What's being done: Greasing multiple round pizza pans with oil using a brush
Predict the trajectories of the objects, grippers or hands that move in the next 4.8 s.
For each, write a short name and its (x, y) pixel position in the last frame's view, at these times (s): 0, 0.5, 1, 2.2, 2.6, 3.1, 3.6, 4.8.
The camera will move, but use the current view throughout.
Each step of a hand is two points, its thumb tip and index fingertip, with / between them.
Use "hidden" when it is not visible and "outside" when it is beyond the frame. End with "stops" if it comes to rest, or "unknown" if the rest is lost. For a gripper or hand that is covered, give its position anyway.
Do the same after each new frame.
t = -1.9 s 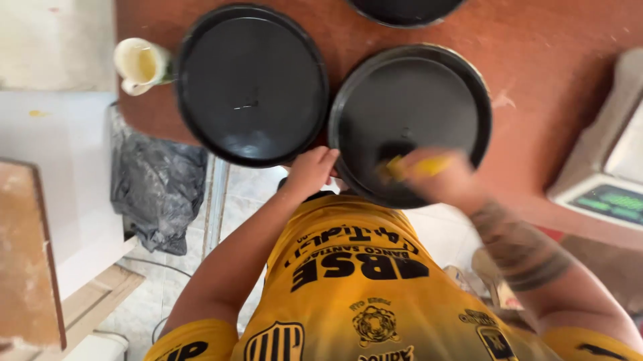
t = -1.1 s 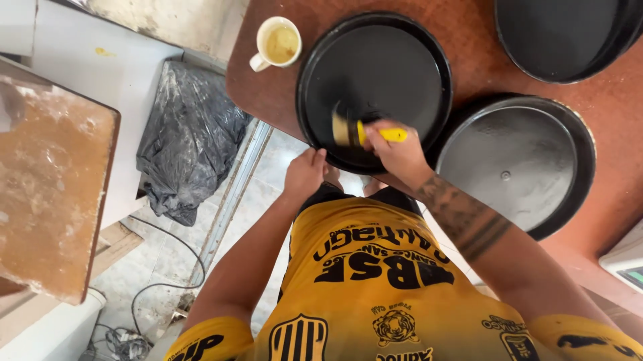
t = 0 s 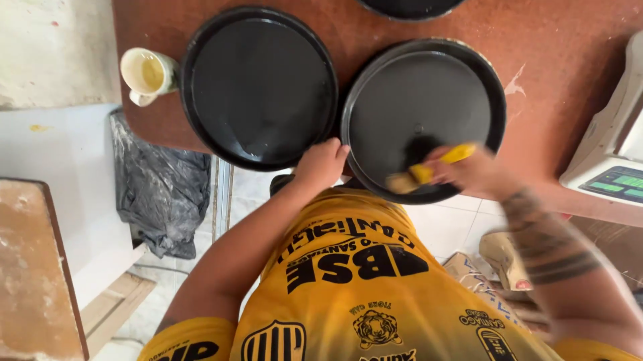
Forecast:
yellow-handled brush: (428, 169) (388, 149) (530, 103) (620, 121) (570, 161) (409, 140) (214, 108) (250, 25)
round black pizza pan: (423, 121) (425, 116) (423, 116) (418, 99) outside outside stops
round black pizza pan: (259, 88) (259, 88) (259, 88) (259, 88) (259, 88) (259, 88) (252, 88) (241, 91)
left hand: (347, 146)/(337, 161) (346, 138)/(346, 157) (350, 145)/(338, 161) (342, 98)/(327, 121) outside/(379, 10) (301, 188)/(299, 186) (203, 140)/(208, 154) (212, 143)/(206, 152)
right hand: (432, 164)/(427, 163) (384, 144)/(381, 152) (524, 93)/(528, 94) outside/(640, 130) (592, 162)/(578, 162) (415, 137)/(409, 133) (216, 110)/(212, 109) (251, 27)/(246, 21)

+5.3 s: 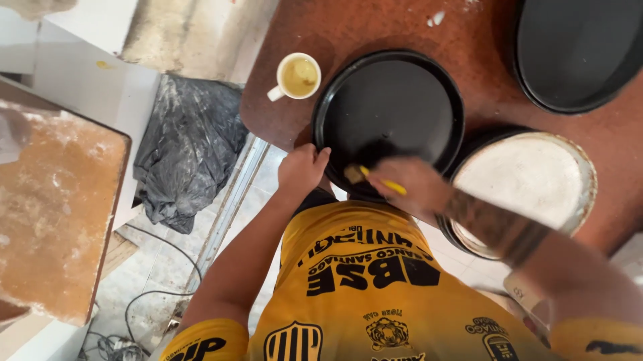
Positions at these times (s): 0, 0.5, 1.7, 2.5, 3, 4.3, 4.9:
yellow-handled brush: (374, 178) (420, 171) (382, 133) (633, 253) (412, 129) (383, 119) (398, 101)
round black pizza pan: (390, 124) (387, 127) (393, 135) (595, 28) (576, 67) stops
left hand: (328, 153)/(314, 162) (327, 153)/(315, 163) (329, 163)/(318, 172) (550, 57)/(524, 76) (352, 170)/(348, 176) (283, 135)/(286, 143) (314, 131)/(312, 139)
right hand: (370, 182)/(372, 183) (409, 179)/(422, 179) (375, 142)/(374, 137) outside (410, 127)/(411, 119) (399, 118)/(388, 114) (409, 96)/(398, 97)

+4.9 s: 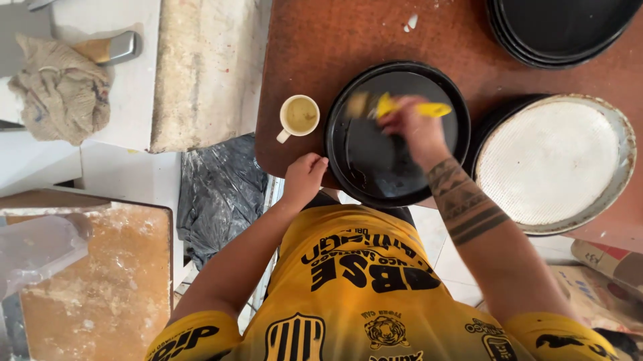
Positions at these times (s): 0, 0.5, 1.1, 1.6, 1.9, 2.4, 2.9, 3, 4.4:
yellow-handled brush: (396, 107) (605, 168) (575, 216) (534, 144) (599, 203) (578, 152) (497, 203) (507, 203) (520, 207)
white ribbed pizza pan: (555, 163) (555, 163) (563, 163) (565, 167) (559, 169) (572, 170) (567, 169) (567, 169) (583, 170)
left hand: (325, 159)/(325, 166) (350, 161)/(344, 169) (515, 124)/(506, 114) (508, 120)/(502, 110) (506, 118)/(500, 116) (512, 117)/(506, 117) (512, 115)/(511, 102) (510, 115)/(513, 102) (512, 104)/(519, 102)
right hand: (404, 100)/(395, 104) (622, 170)/(612, 164) (574, 221)/(567, 226) (528, 155)/(527, 150) (609, 209)/(609, 186) (585, 152)/(572, 158) (488, 200)/(487, 196) (518, 200)/(510, 190) (520, 199)/(510, 205)

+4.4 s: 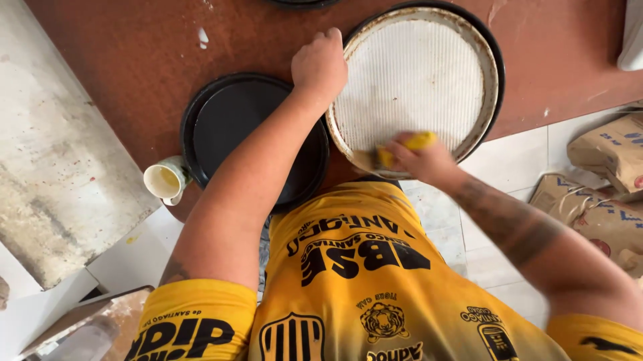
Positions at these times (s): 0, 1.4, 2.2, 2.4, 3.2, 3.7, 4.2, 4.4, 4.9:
yellow-handled brush: (396, 151) (426, 148) (249, 90) (213, 181) (235, 130) (282, 177) (243, 107) (283, 188) (258, 115)
white ribbed pizza pan: (414, 92) outside (82, 117) (82, 117) (82, 117) (82, 117) (82, 117) (82, 117) hidden
round black pizza pan: (254, 140) (254, 140) (268, 137) (267, 137) (266, 138) (275, 131) stops
left hand: (328, 56)/(333, 49) (220, 2)/outside (213, 208)/(224, 215) (211, 208)/(221, 217) (210, 209)/(218, 218) (211, 203)/(221, 214) (209, 204)/(215, 219) (210, 204)/(220, 215) (213, 201)/(209, 210)
right hand: (388, 146)/(388, 153) (438, 142)/(428, 148) (237, 88)/(244, 87) (217, 197)/(217, 190) (231, 137)/(232, 128) (272, 185)/(279, 178) (241, 108)/(250, 107) (290, 193)/(303, 190) (263, 120)/(260, 120)

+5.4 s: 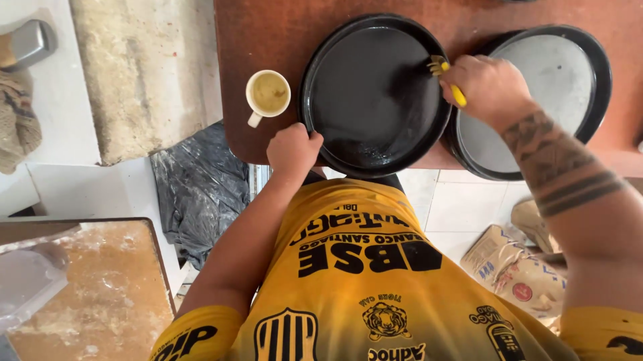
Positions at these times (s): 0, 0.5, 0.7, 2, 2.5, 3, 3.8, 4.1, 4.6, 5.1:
yellow-handled brush: (447, 79) (410, 124) (455, 91) (640, 161) (521, 117) (279, 89) (310, 87) (392, 123) (375, 127) (608, 83)
round black pizza pan: (377, 95) (380, 97) (379, 98) outside outside stops
left hand: (313, 134)/(301, 146) (316, 139)/(308, 155) (316, 142)/(308, 156) outside (356, 166)/(355, 164) (284, 172)/(286, 167) (283, 160)/(287, 155) (289, 159)/(293, 156) (310, 155)/(310, 153) (342, 145)/(341, 145)
right hand: (445, 86)/(450, 85) (405, 119)/(403, 117) (449, 98)/(448, 89) outside (547, 116)/(519, 108) (272, 96)/(275, 87) (312, 80)/(307, 82) (403, 104)/(396, 114) (382, 114)/(378, 119) (629, 86)/(619, 83)

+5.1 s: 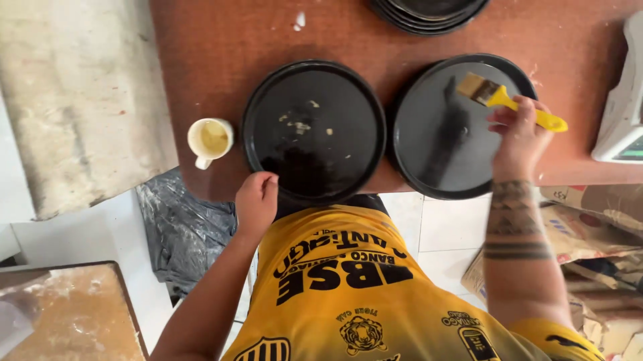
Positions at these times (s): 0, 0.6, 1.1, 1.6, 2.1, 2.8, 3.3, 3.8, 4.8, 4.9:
yellow-handled brush: (508, 102) (512, 85) (539, 111) (452, 167) (435, 159) (519, 94) (443, 117) (542, 107) (542, 186) (531, 186)
round black pizza pan: (464, 126) (464, 126) (467, 131) (469, 131) (469, 127) (466, 125) (463, 125) (472, 118) outside outside
left hand: (273, 179)/(276, 177) (374, 154)/(370, 152) (408, 101)/(398, 103) (415, 84)/(402, 98) (405, 101)/(403, 97) (401, 100)/(396, 101) (404, 99)/(397, 97) (398, 106)/(396, 107) outside outside
right hand: (525, 103)/(519, 101) (506, 88)/(505, 80) (534, 106)/(548, 121) (450, 161)/(450, 167) (429, 174)/(430, 168) (519, 102)/(528, 100) (450, 109)/(439, 110) (538, 94)/(542, 101) (555, 184)/(544, 185) (543, 184)/(530, 185)

